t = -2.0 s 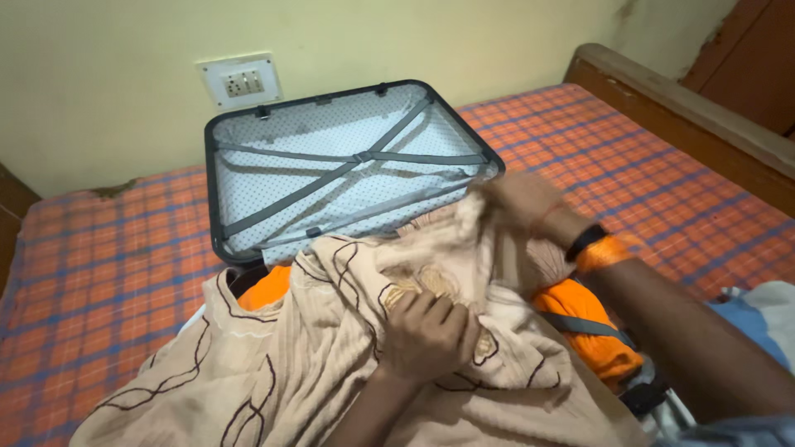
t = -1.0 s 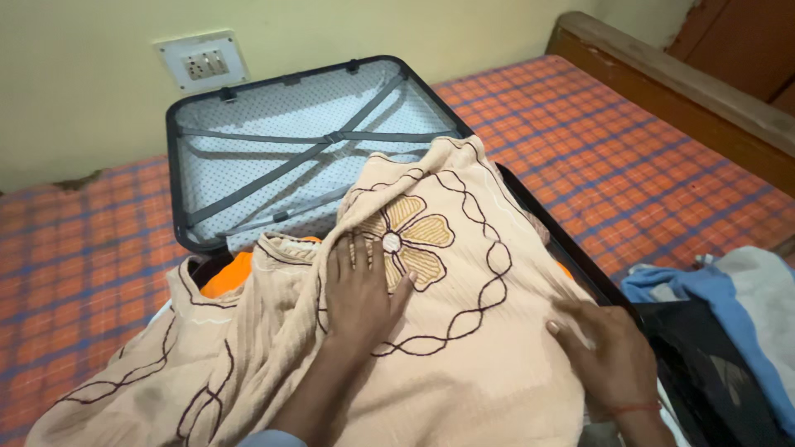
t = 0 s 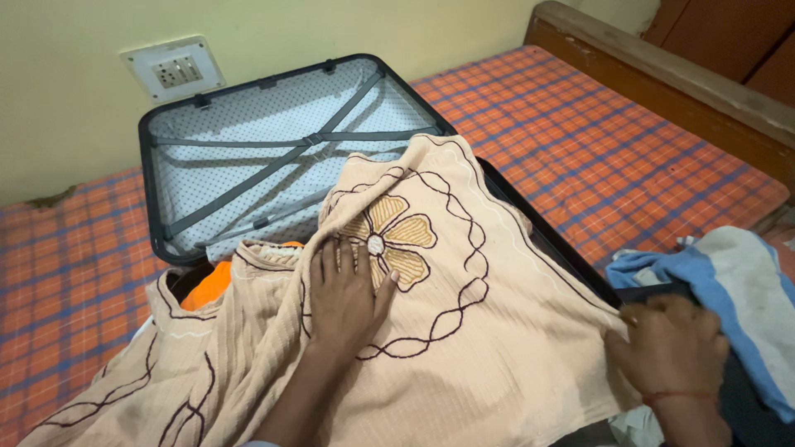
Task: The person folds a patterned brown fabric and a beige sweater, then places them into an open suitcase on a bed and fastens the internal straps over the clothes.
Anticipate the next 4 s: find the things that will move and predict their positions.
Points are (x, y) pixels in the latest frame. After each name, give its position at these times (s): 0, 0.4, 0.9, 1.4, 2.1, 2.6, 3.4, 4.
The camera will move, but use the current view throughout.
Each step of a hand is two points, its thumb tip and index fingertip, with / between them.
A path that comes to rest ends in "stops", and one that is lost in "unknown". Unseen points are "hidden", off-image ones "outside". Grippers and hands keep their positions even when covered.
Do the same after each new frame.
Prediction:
left hand: (395, 272)/(360, 243) (444, 323)/(437, 272) (454, 341)/(435, 269) (454, 344)/(435, 269) (454, 340)/(437, 269) (456, 342)/(437, 270) (455, 340)/(430, 265) (461, 347)/(449, 282)
right hand: (612, 338)/(625, 314) (469, 334)/(488, 276) (560, 292)/(556, 271) (571, 294)/(573, 273) (576, 316)/(589, 295) (502, 301)/(517, 265) (468, 345)/(495, 287) (485, 332)/(485, 283)

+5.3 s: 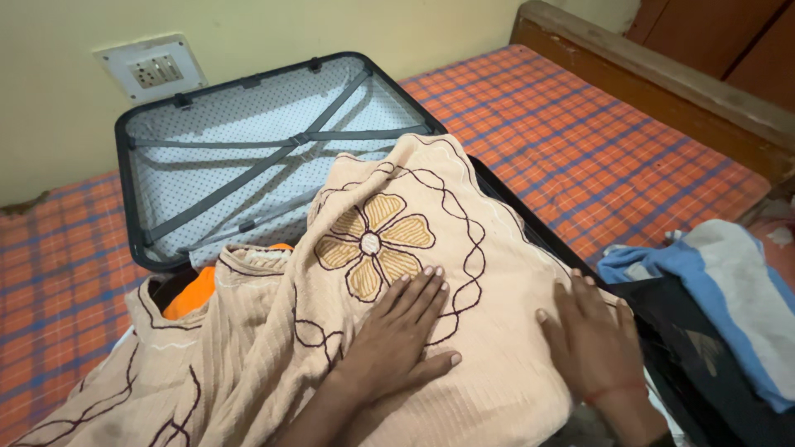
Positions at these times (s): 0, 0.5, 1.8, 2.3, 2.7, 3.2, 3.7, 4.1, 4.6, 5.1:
beige sweater with flower embroidery: (345, 323) (345, 325) (334, 341) (325, 347) (329, 345) (329, 344) (308, 344) (322, 339) (324, 341) (317, 346)
left hand: (457, 358)/(441, 284) (458, 358)/(441, 285) (322, 405)/(291, 327) (226, 352)/(176, 323) (279, 391)/(273, 369) (223, 367)/(217, 355) (16, 405)/outside (291, 403)/(254, 333) outside/(313, 340) (319, 400)/(316, 356)
right hand: (538, 317)/(556, 280) (536, 340)/(574, 294) (414, 407)/(404, 337) (424, 413)/(411, 340) (426, 412)/(416, 337) (429, 410)/(416, 337) (429, 404)/(419, 333) (431, 405)/(419, 334) (432, 408)/(418, 337) (416, 446)/(417, 422)

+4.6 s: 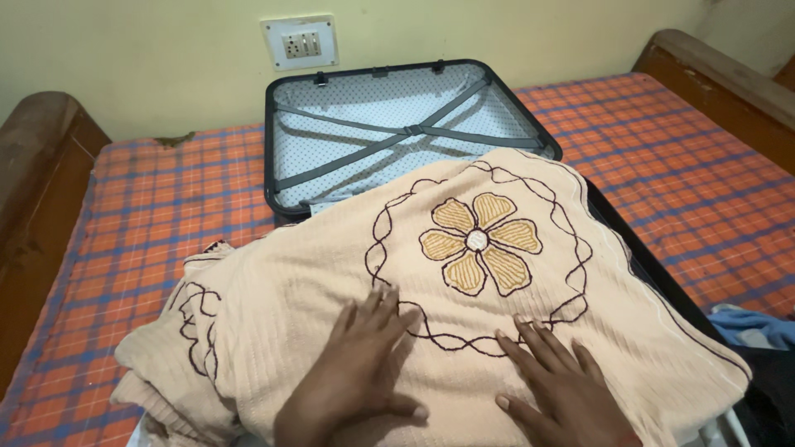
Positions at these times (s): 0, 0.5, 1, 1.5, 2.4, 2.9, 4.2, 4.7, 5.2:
beige sweater with flower embroidery: (416, 308) (413, 309) (417, 313) (431, 321) (439, 329) (435, 323) (421, 317) (454, 331) (419, 356)
left hand: (414, 402)/(410, 303) (413, 354)/(416, 316) outside/(443, 442) (460, 429)/(455, 424) (423, 439)/(427, 427) (410, 436)/(410, 409) (210, 409)/(224, 392) (10, 311)/outside outside
right hand: (501, 400)/(499, 331) (484, 427)/(487, 407) outside outside (504, 424)/(508, 432) (531, 399)/(521, 409) (560, 400)/(559, 406) (555, 389)/(553, 390) outside

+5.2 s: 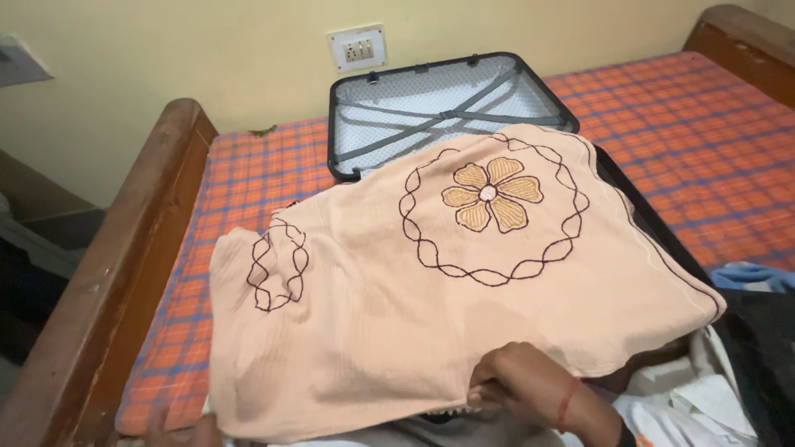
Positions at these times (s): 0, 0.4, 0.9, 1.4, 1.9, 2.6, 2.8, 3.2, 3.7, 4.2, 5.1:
beige sweater with flower embroidery: (435, 279) (434, 277) (435, 255) (426, 257) (427, 273) (388, 256) (389, 252) (386, 253) stops
left hand: (204, 423)/(183, 409) (419, 294)/(404, 256) (427, 307)/(417, 244) (421, 313)/(413, 253) (508, 343)/(500, 295) (490, 368)/(495, 324) (481, 344)/(484, 301) (470, 313)/(466, 268) (471, 313)/(476, 302) (475, 339)/(482, 332) (503, 349)/(505, 335)
right hand: (477, 395)/(475, 392) (471, 343)/(468, 336) (529, 311)/(536, 267) (677, 299)/(685, 283) (741, 317)/(734, 335) (493, 347)/(485, 329) (495, 344)/(493, 329) (510, 361)/(509, 329) (589, 360)/(576, 337) (601, 384)/(595, 364) (578, 327)/(582, 314)

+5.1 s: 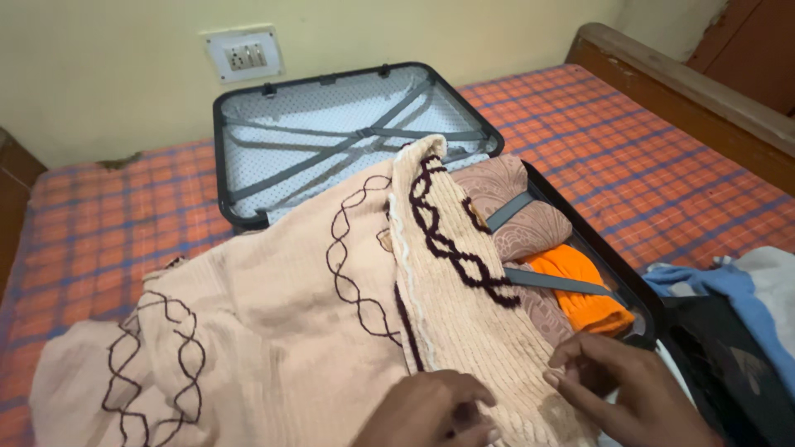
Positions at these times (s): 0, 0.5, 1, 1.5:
beige sweater with flower embroidery: (313, 320) (318, 316) (319, 327) (329, 328)
left hand: (484, 434)/(479, 408) (498, 421)/(486, 413) (536, 419)/(520, 425) (557, 442)/(541, 439)
right hand: (554, 381)/(553, 362) (491, 212)/(497, 210) (544, 351)/(560, 360) (565, 372)/(568, 357)

